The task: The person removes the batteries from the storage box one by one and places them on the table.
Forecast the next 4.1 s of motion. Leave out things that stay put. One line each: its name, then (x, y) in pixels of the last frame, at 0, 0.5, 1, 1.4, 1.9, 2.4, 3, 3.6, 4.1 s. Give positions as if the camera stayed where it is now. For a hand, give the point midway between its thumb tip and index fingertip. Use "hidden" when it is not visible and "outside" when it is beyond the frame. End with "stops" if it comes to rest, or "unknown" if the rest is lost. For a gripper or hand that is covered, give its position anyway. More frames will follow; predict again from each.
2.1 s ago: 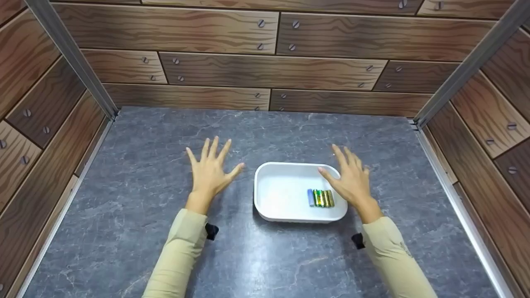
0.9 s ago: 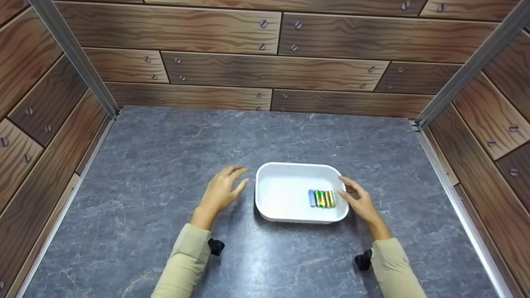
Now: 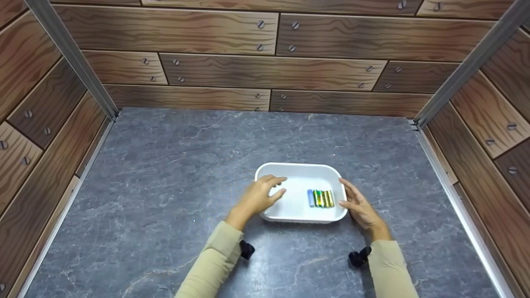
blue battery: (311, 198) (311, 198) (311, 198) (311, 198) (311, 198) (310, 197) (306, 195) (299, 191) (292, 188)
left hand: (293, 187) (306, 193) (312, 197) (317, 200) (318, 201) (317, 201) (315, 199) (307, 195) (300, 192)

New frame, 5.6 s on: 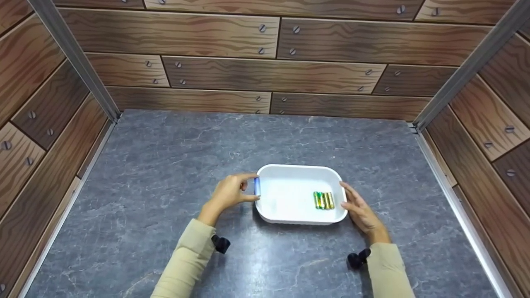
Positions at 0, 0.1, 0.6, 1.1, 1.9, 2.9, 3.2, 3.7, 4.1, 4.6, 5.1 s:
blue battery: (258, 186) (256, 187) (245, 191) (241, 192) (237, 195) stops
left hand: (268, 190) (265, 191) (256, 194) (252, 196) (248, 198) (247, 195) (248, 192) (257, 187) (270, 186) (296, 194) (309, 203)

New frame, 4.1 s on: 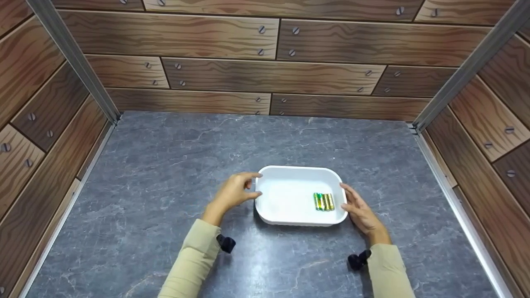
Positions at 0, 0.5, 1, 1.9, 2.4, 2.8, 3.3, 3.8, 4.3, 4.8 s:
green and gold battery: (316, 201) (316, 201) (316, 201) (316, 201) (316, 200) (315, 200) (315, 201) (312, 198) (311, 193) (308, 192)
left hand: (270, 188) (296, 195) (309, 204) (323, 202) (326, 205) (322, 205) (320, 208) (320, 203) (319, 197) (317, 196)

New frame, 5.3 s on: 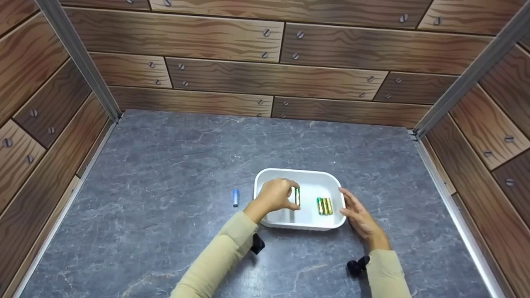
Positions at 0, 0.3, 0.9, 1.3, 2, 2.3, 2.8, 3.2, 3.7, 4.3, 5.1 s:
green and gold battery: (297, 196) (288, 198) (271, 199) (261, 201) (247, 199) (244, 198) stops
left hand: (306, 201) (297, 202) (281, 203) (272, 205) (259, 203) (254, 203) (253, 202) (251, 201) (251, 202) (251, 199) (261, 193)

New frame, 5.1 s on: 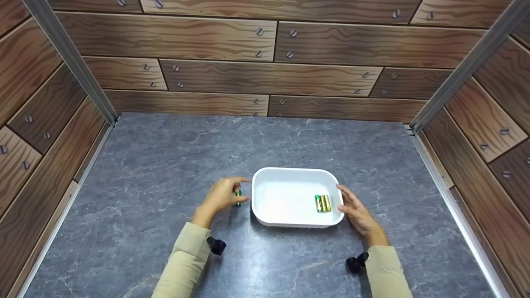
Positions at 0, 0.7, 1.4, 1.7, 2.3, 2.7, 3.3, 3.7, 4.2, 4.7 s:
left hand: (259, 192) (277, 196) (293, 199) (300, 200) (315, 205) (322, 206) stops

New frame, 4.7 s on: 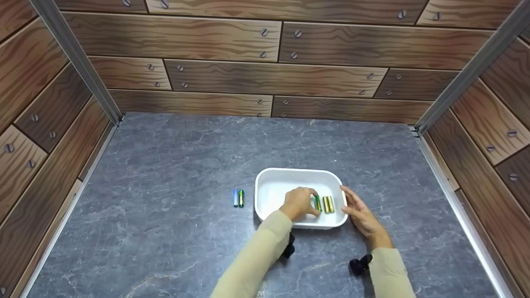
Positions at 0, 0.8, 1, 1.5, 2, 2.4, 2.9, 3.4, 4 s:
green and gold battery: (317, 203) (314, 197) (313, 195) (303, 197) (291, 198) (283, 198) (273, 197) (264, 196) (255, 198)
left hand: (324, 208) (321, 201) (320, 199) (311, 202) (299, 203) (292, 202) (282, 200) (273, 200) (265, 201)

